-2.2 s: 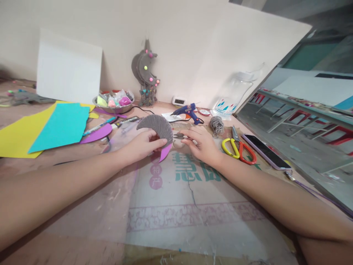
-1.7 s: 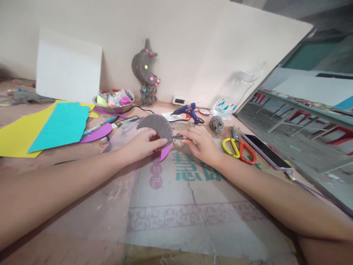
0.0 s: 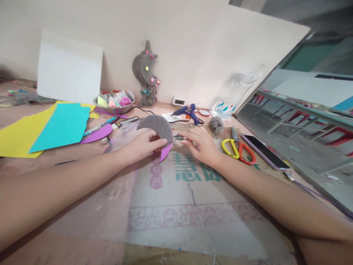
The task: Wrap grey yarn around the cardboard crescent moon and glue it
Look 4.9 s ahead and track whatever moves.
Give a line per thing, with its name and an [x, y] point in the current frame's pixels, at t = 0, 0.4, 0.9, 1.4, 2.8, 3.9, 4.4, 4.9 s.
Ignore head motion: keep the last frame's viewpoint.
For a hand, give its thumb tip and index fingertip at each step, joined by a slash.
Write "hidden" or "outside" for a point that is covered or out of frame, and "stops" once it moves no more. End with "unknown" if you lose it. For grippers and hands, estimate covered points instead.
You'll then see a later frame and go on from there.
pink craft knife: [182, 138] [182, 138] [182, 139] [182, 138] [184, 137] [187, 130] [183, 139] hidden
right hand: [182, 141]/[178, 135] [182, 141]/[178, 135] [182, 142]/[177, 136] [182, 142]/[177, 136] [183, 140]/[178, 132] [187, 133]/[183, 127] [183, 135]/[180, 130] [171, 148]/[172, 147]

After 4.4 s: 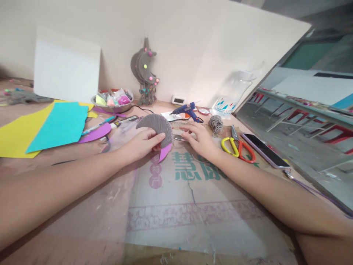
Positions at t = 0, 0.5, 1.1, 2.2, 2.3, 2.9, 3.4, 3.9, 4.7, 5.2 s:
yarn-wrapped crescent moon: [161, 126] [163, 126] [163, 126] [164, 128] [164, 127] [164, 125] [165, 125] [152, 129] [156, 128] [165, 131]
pink craft knife: [183, 138] hidden hidden hidden hidden hidden hidden hidden [184, 130] hidden
left hand: [168, 134]/[159, 148] [169, 136]/[160, 151] [169, 136]/[161, 151] [171, 139]/[162, 152] [171, 142]/[160, 153] [168, 143]/[162, 151] [169, 144]/[163, 152] [169, 136]/[163, 144] [169, 138]/[161, 146] [170, 141]/[164, 146]
right hand: [183, 133]/[179, 129] [171, 147]/[171, 146] [175, 142]/[172, 147] [175, 144]/[175, 145] [175, 143]/[175, 145] [172, 147]/[172, 149] [172, 147]/[174, 148] [176, 151]/[175, 149] [189, 132]/[187, 134] [177, 140]/[179, 145]

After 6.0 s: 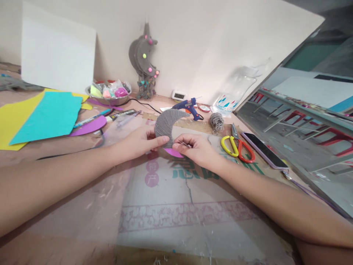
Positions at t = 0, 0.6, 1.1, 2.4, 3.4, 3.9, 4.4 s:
pink craft knife: hidden [187, 124] [186, 145] stops
left hand: [171, 140]/[161, 148] [171, 143]/[165, 147] [170, 144]/[167, 150] stops
right hand: [172, 145]/[176, 150] [191, 129]/[184, 124] [184, 147]/[178, 142] [182, 150]/[178, 145] stops

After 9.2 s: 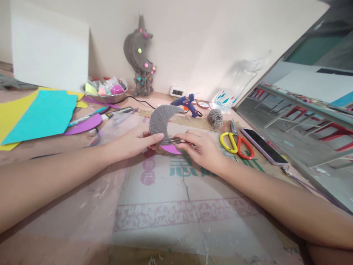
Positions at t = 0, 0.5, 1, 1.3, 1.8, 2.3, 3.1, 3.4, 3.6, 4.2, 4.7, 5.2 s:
yarn-wrapped crescent moon: [158, 124] [159, 123] [160, 122] [159, 122] [158, 120] [158, 120] [148, 116] stops
pink craft knife: [181, 141] [184, 139] [195, 120] [194, 126] [186, 127] stops
blue hot glue gun: [187, 102] [187, 102] [187, 102] [187, 102] [187, 101] [188, 100] [196, 135] [195, 136] stops
left hand: [166, 136]/[160, 149] [167, 135]/[160, 147] [169, 134]/[159, 144] [162, 126]/[156, 141] [166, 125]/[159, 131] [164, 125]/[158, 132] [155, 125]/[152, 127] stops
right hand: [178, 145]/[174, 138] [179, 144]/[175, 137] [194, 127]/[188, 114] [194, 126]/[191, 118] [192, 110]/[193, 102] [186, 108]/[187, 105] [188, 142]/[187, 141] [186, 142]/[189, 141] [185, 143]/[187, 142] [184, 144]/[187, 141] [182, 146]/[188, 143] [184, 143]/[186, 141]

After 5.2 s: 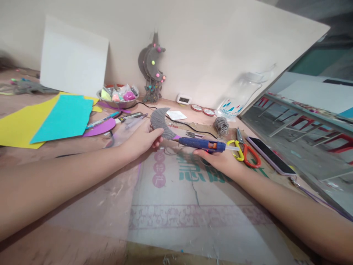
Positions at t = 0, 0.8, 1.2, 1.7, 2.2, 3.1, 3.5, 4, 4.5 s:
blue hot glue gun: [202, 144] [203, 143] [203, 142] [203, 141] [203, 140] [205, 139] [205, 140] [202, 139] [218, 113]
right hand: [193, 149]/[194, 148] [194, 147]/[193, 142] [194, 145]/[194, 142] [194, 145]/[194, 140] [195, 145]/[195, 140] [196, 144]/[197, 140] [196, 144]/[198, 140] [195, 143]/[196, 140] [211, 117]/[207, 122]

